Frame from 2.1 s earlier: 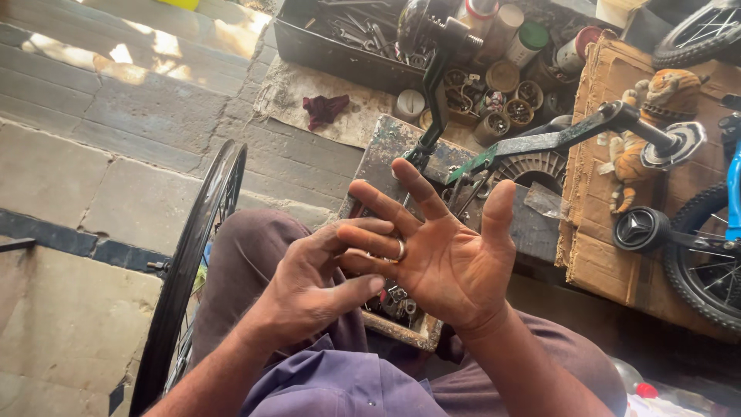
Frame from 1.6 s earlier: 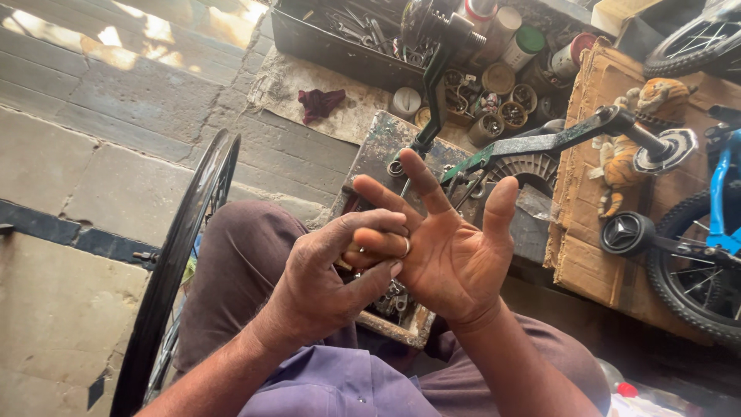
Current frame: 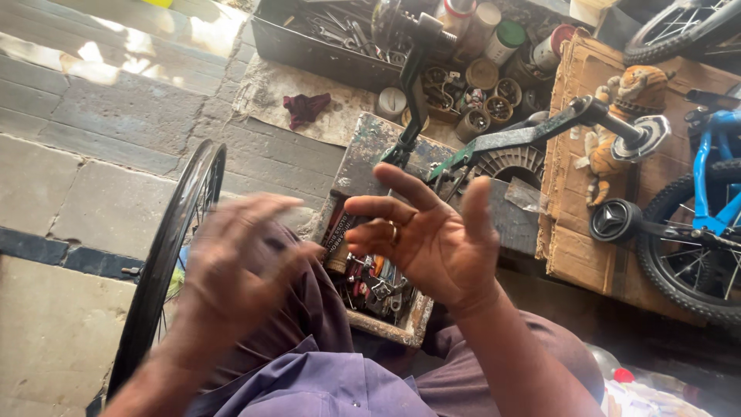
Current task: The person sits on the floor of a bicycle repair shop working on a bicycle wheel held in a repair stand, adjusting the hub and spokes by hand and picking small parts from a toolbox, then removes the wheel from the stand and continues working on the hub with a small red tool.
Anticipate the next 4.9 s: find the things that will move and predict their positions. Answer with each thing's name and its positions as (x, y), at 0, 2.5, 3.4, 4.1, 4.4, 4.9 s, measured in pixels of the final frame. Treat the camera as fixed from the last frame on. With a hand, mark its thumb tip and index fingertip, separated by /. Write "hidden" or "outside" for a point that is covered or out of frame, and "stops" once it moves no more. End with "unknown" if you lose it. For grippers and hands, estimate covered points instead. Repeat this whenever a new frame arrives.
black spoked bicycle wheel: (169, 272) (169, 272) outside outside outside outside
left hand: (311, 261)/(285, 204) (2, 266)/outside outside outside outside outside
right hand: (485, 181)/(379, 169) outside (166, 359)/(114, 329) (85, 305)/(102, 280) (91, 297)/(114, 274) (91, 297)/(112, 272)

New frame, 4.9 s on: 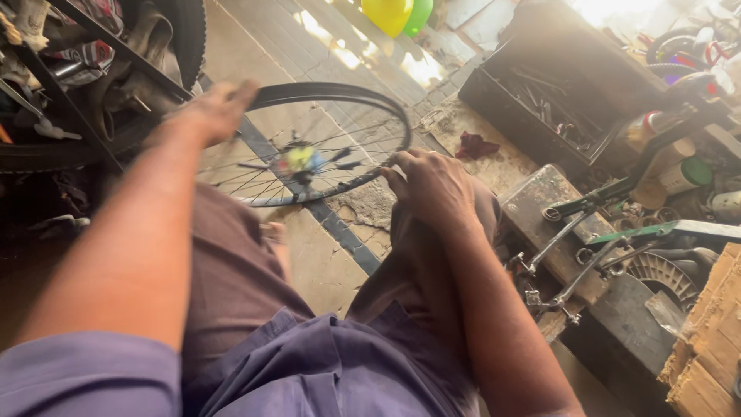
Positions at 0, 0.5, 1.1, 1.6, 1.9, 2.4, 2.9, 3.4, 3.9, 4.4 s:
black spoked bicycle wheel: (298, 155) (294, 122) (288, 97) (309, 121) (296, 105) (291, 118) (285, 122) (271, 116) (215, 155) (185, 219)
left hand: (257, 79)/(231, 80) (286, 72)/(266, 55) (312, 98)/(264, 34) (319, 99)/(283, 42) (309, 88)/(270, 41) (284, 84)/(257, 35) (260, 79)/(232, 44) (252, 66)/(221, 23) (242, 103)/(174, 62) (188, 202)/(136, 174)
right hand: (384, 173)/(393, 168) (402, 158)/(417, 149) (320, 163)/(322, 172) (346, 124)/(324, 146) (336, 160)/(335, 182) (340, 148)/(342, 157) (334, 196)/(350, 187) (323, 188)/(334, 183) (281, 215)/(287, 212) (243, 204)/(262, 194)

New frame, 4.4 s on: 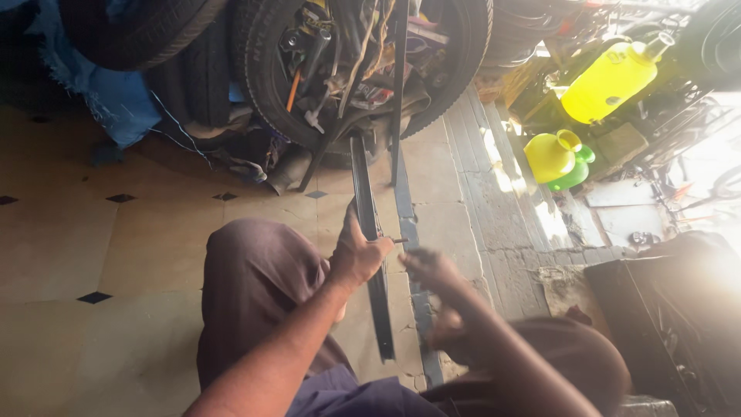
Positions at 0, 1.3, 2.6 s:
black spoked bicycle wheel: (373, 246) (429, 210) (413, 198)
left hand: (387, 238)/(366, 197) (355, 211)/(344, 193) (359, 218)/(348, 188)
right hand: (399, 256)/(408, 255) (414, 205)/(421, 173) (397, 194)/(402, 166)

